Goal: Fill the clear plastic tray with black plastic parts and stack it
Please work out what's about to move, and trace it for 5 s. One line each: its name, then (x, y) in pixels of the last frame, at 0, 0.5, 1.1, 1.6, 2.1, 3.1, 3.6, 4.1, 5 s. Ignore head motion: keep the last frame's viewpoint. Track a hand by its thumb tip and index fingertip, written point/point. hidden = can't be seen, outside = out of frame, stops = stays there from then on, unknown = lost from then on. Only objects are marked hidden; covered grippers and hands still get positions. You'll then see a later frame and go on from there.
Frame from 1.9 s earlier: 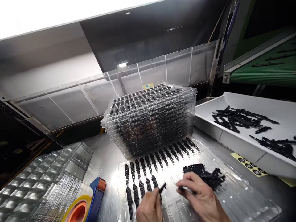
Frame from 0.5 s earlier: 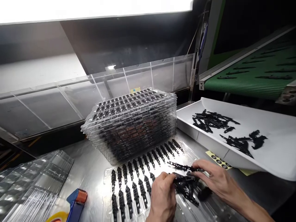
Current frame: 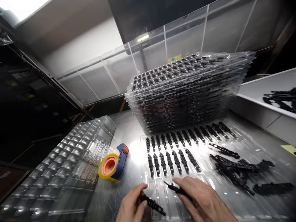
black plastic part: (153, 205) (153, 198) (156, 190) stops
black plastic part: (178, 191) (167, 192) (159, 200) (157, 196) (160, 200) (165, 190) stops
black plastic part: hidden hidden (173, 187) (176, 208) (171, 196) (179, 189) stops
black plastic part: hidden hidden hidden hidden hidden hidden (218, 167) (183, 183) (181, 196)
black plastic part: hidden hidden hidden hidden hidden hidden hidden (254, 175) (190, 193)
left hand: (143, 201)/(147, 189) (144, 191)/(154, 180) (148, 198)/(152, 193) (160, 187)/(163, 183) (157, 184)/(161, 184) unknown
right hand: (182, 193)/(171, 184) (173, 194)/(166, 194) (186, 197)/(176, 189) (175, 208)/(180, 212) (175, 196)/(169, 182) (227, 170)/(227, 157) (231, 179)/(223, 173) (253, 181)/(251, 176) (196, 193)/(193, 197)

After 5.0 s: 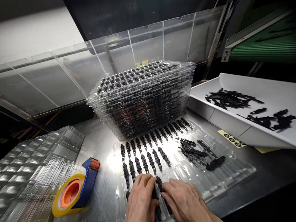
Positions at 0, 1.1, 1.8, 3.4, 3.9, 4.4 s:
black plastic part: hidden (179, 181) (169, 193) (187, 180) stops
black plastic part: hidden (194, 184) (184, 189) (195, 183) (193, 181) (190, 179)
left hand: (147, 205)/(156, 180) (181, 183)/(174, 177) (164, 187)/(160, 173) (166, 184)/(172, 167) (163, 194)/(171, 171) (169, 197)/(174, 178)
right hand: (168, 191)/(166, 196) (191, 190)/(183, 182) (184, 179)/(174, 184) (205, 189)/(209, 199) unknown

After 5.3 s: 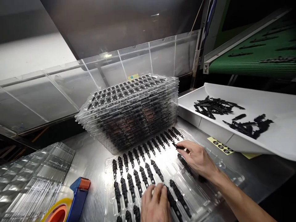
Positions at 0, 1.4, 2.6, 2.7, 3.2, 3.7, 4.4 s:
black plastic part: (185, 164) (188, 169) hidden hidden hidden hidden hidden
black plastic part: (200, 158) (200, 158) (170, 157) (171, 157) (169, 161) stops
left hand: (161, 192)/(163, 180) (182, 161)/(186, 162) (163, 154)/(164, 161) (163, 155)/(164, 161) (162, 161)/(164, 167) (163, 164)/(165, 162) (225, 144)/(198, 130)
right hand: (178, 149)/(174, 146) (197, 170)/(195, 167) (185, 164)/(176, 165) (186, 165)/(176, 165) (244, 144)/(230, 133) (240, 131)/(229, 123) (248, 104)/(244, 100)

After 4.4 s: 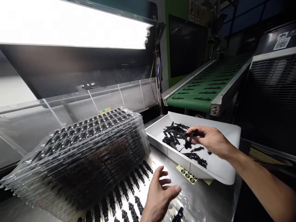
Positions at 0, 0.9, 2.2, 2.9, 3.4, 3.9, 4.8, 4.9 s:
black plastic part: (194, 136) outside outside outside outside outside outside outside
left hand: (179, 185)/(163, 166) outside outside outside unknown
right hand: (188, 140)/(187, 135) outside outside outside outside outside outside outside

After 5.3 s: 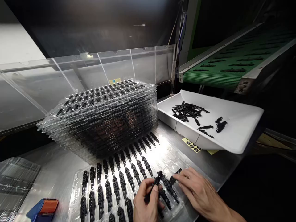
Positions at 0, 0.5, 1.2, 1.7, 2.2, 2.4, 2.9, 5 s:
black plastic part: (175, 176) (172, 182) (171, 177) (174, 181) stops
black plastic part: (154, 185) (164, 178) (158, 181) (158, 170) (159, 157) stops
black plastic part: hidden hidden hidden (150, 177) (141, 169) (147, 159) (155, 165) (150, 164)
left hand: (157, 183)/(154, 182) (162, 181)/(165, 182) (160, 179)/(160, 179) (159, 172)/(156, 168) (144, 167)/(144, 168) (144, 159)/(149, 155) (148, 163)/(154, 162) outside
right hand: (179, 184)/(173, 182) (178, 178)/(177, 183) (177, 181)/(172, 185) (166, 164)/(161, 157) (156, 152)/(152, 150) (158, 153)/(156, 154) (162, 167)/(156, 167) unknown

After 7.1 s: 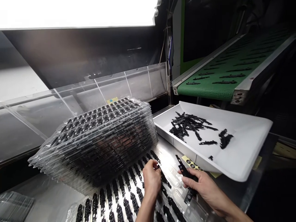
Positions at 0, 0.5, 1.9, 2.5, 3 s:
black plastic part: (158, 166) hidden (169, 174) stops
black plastic part: (184, 169) (181, 175) (193, 199) (170, 194) hidden
black plastic part: (190, 194) (192, 196) (207, 203) (198, 194) (184, 196)
left hand: (158, 171)/(160, 166) (170, 171)/(175, 168) (187, 204)/(185, 200) (162, 191)/(163, 199) unknown
right hand: (181, 176)/(178, 173) (184, 180)/(177, 173) (192, 203)/(188, 199) (189, 190)/(182, 172) (186, 192)/(178, 184)

